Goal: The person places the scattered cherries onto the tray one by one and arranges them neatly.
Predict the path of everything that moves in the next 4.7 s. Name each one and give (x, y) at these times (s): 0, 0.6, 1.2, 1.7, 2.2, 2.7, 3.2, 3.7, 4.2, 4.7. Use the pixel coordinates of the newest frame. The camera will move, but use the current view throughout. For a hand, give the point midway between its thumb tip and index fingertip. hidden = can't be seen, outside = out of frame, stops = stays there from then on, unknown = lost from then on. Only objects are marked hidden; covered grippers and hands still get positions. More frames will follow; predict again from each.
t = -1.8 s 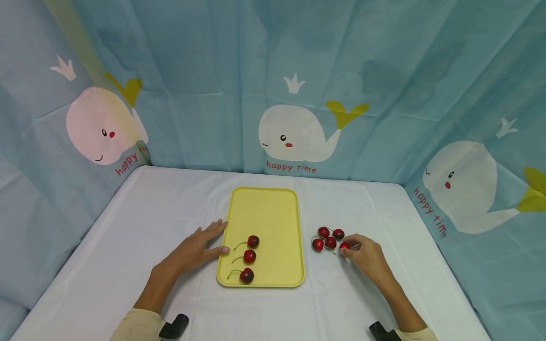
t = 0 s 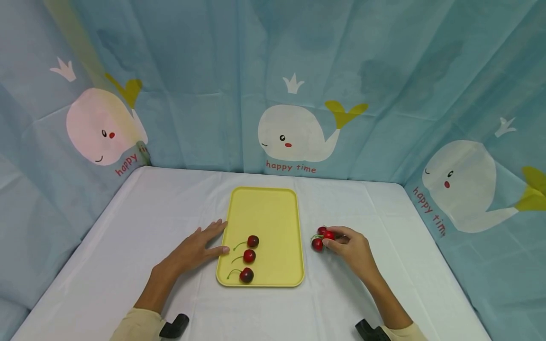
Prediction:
red cherry: (329, 237) (317, 234) (305, 233) (294, 232) (287, 231) (278, 229) (270, 228) (264, 227) (259, 227) (258, 227)
right hand: (321, 238) (309, 235) (296, 234) (286, 233) (279, 232) (269, 230) (262, 228) (256, 228) (250, 227) (249, 227)

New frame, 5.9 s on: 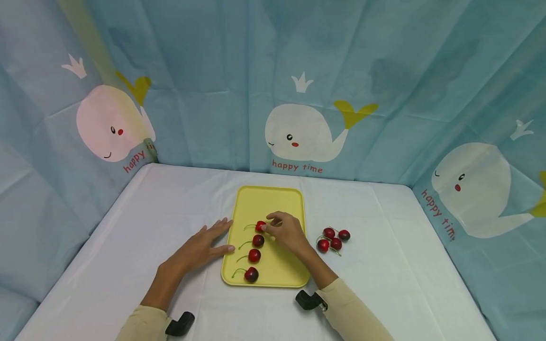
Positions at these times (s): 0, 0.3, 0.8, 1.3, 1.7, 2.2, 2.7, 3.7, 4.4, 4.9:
right hand: (258, 224) (262, 225) (272, 227) (284, 230) (293, 233) (305, 236) (314, 238) (313, 247) (316, 241) (316, 240)

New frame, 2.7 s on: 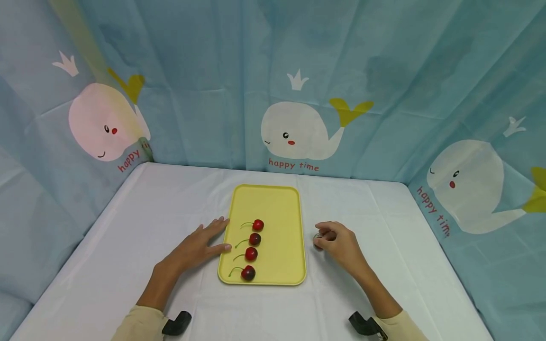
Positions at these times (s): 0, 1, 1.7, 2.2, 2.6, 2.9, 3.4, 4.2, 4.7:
red cherry: (317, 243) (319, 242) (322, 237) (321, 237) (319, 241) (316, 245) (308, 251) (297, 260) (292, 264)
right hand: (311, 236) (310, 245) (312, 239) (313, 238) (311, 243) (309, 247) (301, 254) (291, 265) (284, 269)

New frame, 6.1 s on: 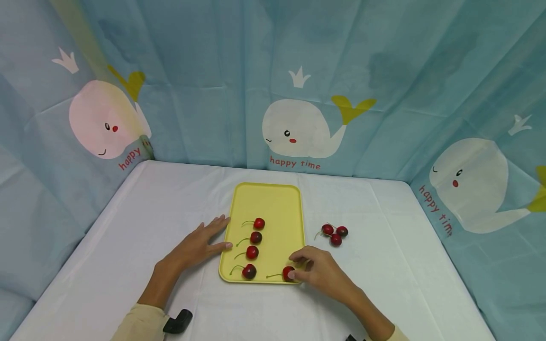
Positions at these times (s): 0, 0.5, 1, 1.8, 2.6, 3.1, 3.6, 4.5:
right hand: (284, 271) (294, 261) (305, 253) (327, 240) (331, 239) (331, 241) (332, 242) (326, 243)

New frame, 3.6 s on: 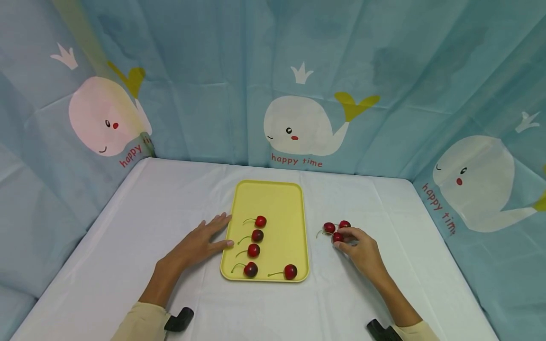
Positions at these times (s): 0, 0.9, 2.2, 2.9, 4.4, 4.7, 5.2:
red cherry: (338, 239) (333, 240) (317, 243) (304, 247) (293, 254) stops
right hand: (333, 241) (328, 242) (311, 245) (297, 250) (285, 258) (287, 257) (295, 252)

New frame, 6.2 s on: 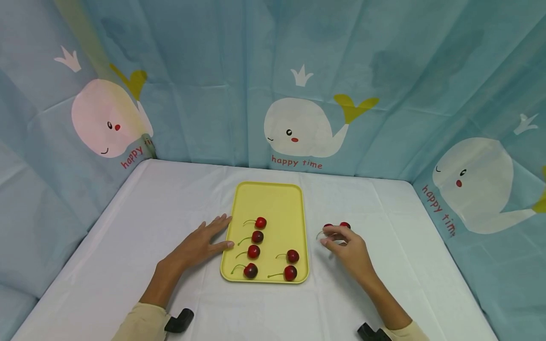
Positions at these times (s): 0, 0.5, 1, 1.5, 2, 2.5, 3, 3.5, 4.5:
red cherry: (328, 226) (328, 226) (329, 230) (328, 229) (328, 232) (327, 233) (322, 232) (313, 234) (299, 236)
right hand: (318, 237) (325, 233) (326, 231) (324, 231) (324, 234) (323, 235) (318, 234) (308, 237) (293, 238)

